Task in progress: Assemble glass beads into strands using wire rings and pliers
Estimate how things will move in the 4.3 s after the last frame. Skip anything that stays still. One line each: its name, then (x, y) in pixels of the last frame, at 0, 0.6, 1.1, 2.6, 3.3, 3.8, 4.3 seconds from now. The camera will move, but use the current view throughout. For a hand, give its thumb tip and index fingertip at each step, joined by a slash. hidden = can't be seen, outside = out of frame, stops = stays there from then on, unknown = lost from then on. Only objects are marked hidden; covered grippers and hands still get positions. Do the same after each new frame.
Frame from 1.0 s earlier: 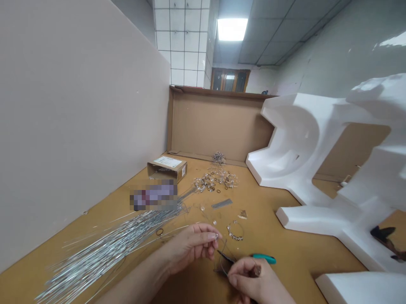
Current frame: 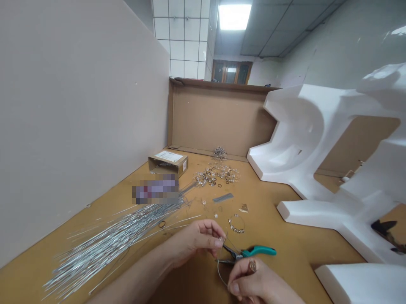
teal-handled needle-nose pliers: (240, 258) (240, 258) (240, 258) (240, 258) (240, 270) (258, 266) (250, 270)
wire ring strung with glass beads: (235, 269) (238, 256) (236, 249) (228, 261) (218, 261) (213, 253) (214, 257)
left hand: (223, 245)/(224, 239) (228, 258)/(230, 253) (224, 230)/(224, 236) (224, 231)/(227, 239) (216, 224)/(220, 230) (218, 223)/(220, 231) (221, 227)/(225, 235)
right hand: (233, 289)/(232, 289) (232, 255)/(233, 256) (245, 235)/(234, 241) (236, 248)/(234, 253) (261, 291)/(246, 253) (279, 283)/(274, 279) (271, 293)/(266, 290)

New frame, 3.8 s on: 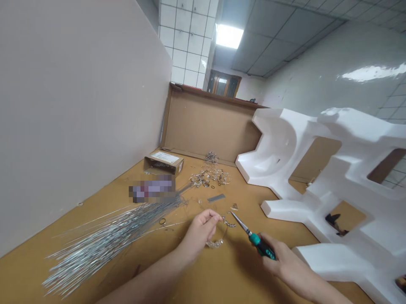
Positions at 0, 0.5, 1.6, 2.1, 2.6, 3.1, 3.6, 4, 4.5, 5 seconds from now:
teal-handled needle-nose pliers: (255, 240) (249, 244) (241, 231) (253, 241) stops
wire ring strung with glass beads: (216, 239) (217, 242) (216, 251) (226, 246) (227, 243) (229, 252) (234, 256) (233, 245) (228, 248) (223, 253)
left hand: (221, 214)/(221, 222) (223, 217)/(225, 225) (219, 224)/(220, 228) (221, 219)/(224, 222) (220, 218)/(223, 221) (232, 230)/(230, 239) (233, 237)/(233, 247) (230, 230)/(229, 232) (228, 225)/(224, 234) (226, 228)/(226, 242)
right hand: (266, 258)/(262, 256) (260, 266)/(257, 264) (263, 240)/(245, 223) (253, 248)/(256, 242) (241, 234)/(232, 240) (235, 240)/(227, 246) (237, 242)/(237, 260) (241, 240)/(234, 251) (238, 248)/(232, 254) (254, 261)/(251, 237)

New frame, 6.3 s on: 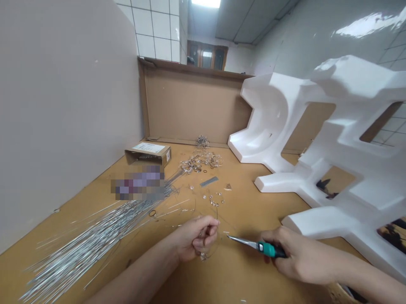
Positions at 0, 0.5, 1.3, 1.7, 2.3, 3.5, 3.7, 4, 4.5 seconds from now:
teal-handled needle-nose pliers: (261, 223) (259, 242) (257, 244) (257, 244) (259, 245) (245, 246) (244, 247) (245, 241) (246, 247)
left hand: (217, 222)/(210, 233) (216, 222)/(210, 231) (216, 225)/(210, 233) (217, 225)/(211, 234) (216, 217)/(210, 221) (215, 218)/(214, 225) (216, 218)/(214, 225) (213, 213)/(212, 221) (216, 218)/(214, 226)

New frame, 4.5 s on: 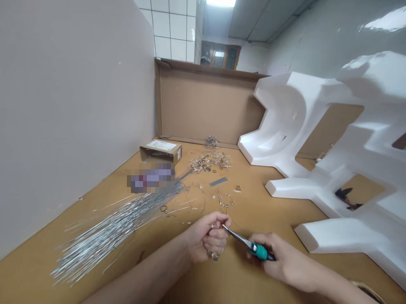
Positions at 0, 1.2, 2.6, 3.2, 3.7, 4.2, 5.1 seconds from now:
teal-handled needle-nose pliers: (258, 251) (258, 238) (263, 241) (260, 240) (271, 240) (280, 249) (270, 230)
wire ring strung with glass beads: (216, 247) (227, 225) (233, 226) (231, 227) (231, 221) (229, 216) (232, 215)
left hand: (227, 218)/(226, 226) (229, 218)/(234, 228) (228, 214)/(234, 219) (231, 220)/(237, 226) (226, 208)/(228, 214) (220, 201)/(221, 207) (223, 207)/(223, 214)
right hand: (268, 265)/(255, 262) (267, 254)/(266, 250) (270, 259)/(265, 262) (266, 257)/(264, 267) (281, 251)/(277, 249) (293, 267)/(274, 251) (245, 200)/(241, 216)

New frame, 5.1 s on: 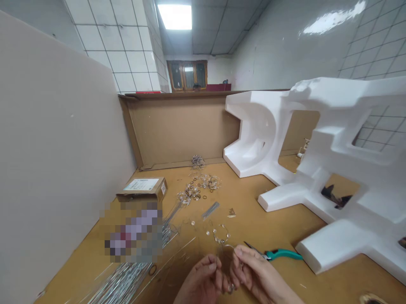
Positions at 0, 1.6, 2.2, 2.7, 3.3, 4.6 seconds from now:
wire ring strung with glass beads: (227, 272) (228, 293) (233, 283) stops
left hand: (216, 262)/(218, 270) (216, 263)/(218, 274) (213, 213)/(211, 208) unknown
right hand: (237, 248)/(237, 269) (232, 269)/(226, 271) (248, 251)/(241, 237) (248, 251)/(239, 240) (254, 241)/(244, 231) (269, 191)/(271, 193)

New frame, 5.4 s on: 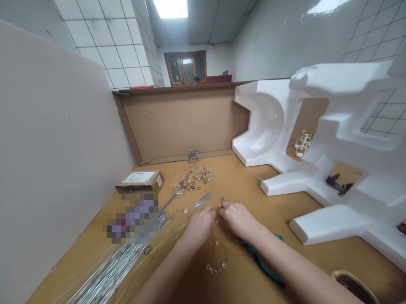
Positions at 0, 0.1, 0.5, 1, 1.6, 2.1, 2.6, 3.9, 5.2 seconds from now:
teal-handled needle-nose pliers: (254, 252) (254, 252) (254, 252) (254, 252) (254, 252) (254, 252) (254, 252) (254, 242) (248, 239)
left hand: (215, 216)/(216, 223) (217, 217)/(217, 225) (220, 219)/(219, 225) (221, 233)/(217, 238) (221, 231)/(219, 238) (221, 236)/(220, 241) (221, 236)/(220, 240) (215, 229)/(213, 233) (217, 239)/(215, 244)
right hand: (225, 215)/(222, 221) (227, 216)/(224, 221) (225, 221)/(226, 225) (224, 235)/(226, 239) (224, 234)/(226, 239) (225, 235)/(225, 237) (225, 237)/(226, 239) (273, 256)/(259, 241) (260, 231)/(251, 227)

